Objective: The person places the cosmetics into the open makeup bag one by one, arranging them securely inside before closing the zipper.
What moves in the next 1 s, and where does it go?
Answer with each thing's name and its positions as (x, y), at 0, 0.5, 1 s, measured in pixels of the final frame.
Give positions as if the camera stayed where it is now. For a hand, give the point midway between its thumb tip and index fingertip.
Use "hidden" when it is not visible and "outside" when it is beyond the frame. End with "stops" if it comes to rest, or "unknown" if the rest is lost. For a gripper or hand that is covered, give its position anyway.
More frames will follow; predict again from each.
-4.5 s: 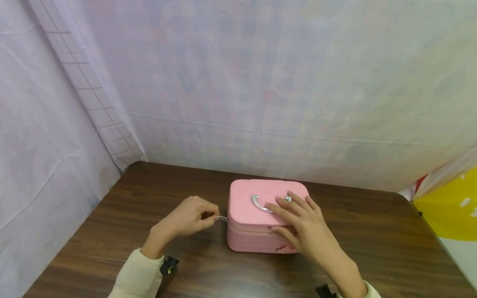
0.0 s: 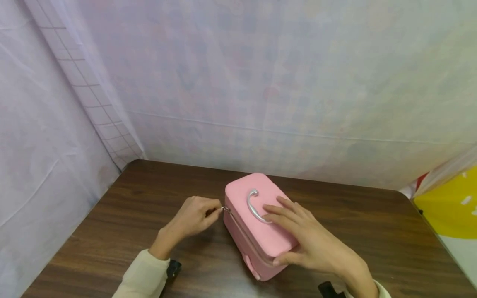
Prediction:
pink makeup case with silver handle: (259, 225) (256, 220) (255, 213)
left hand: (225, 212) (229, 221) (236, 228)
right hand: (275, 236) (269, 227) (261, 218)

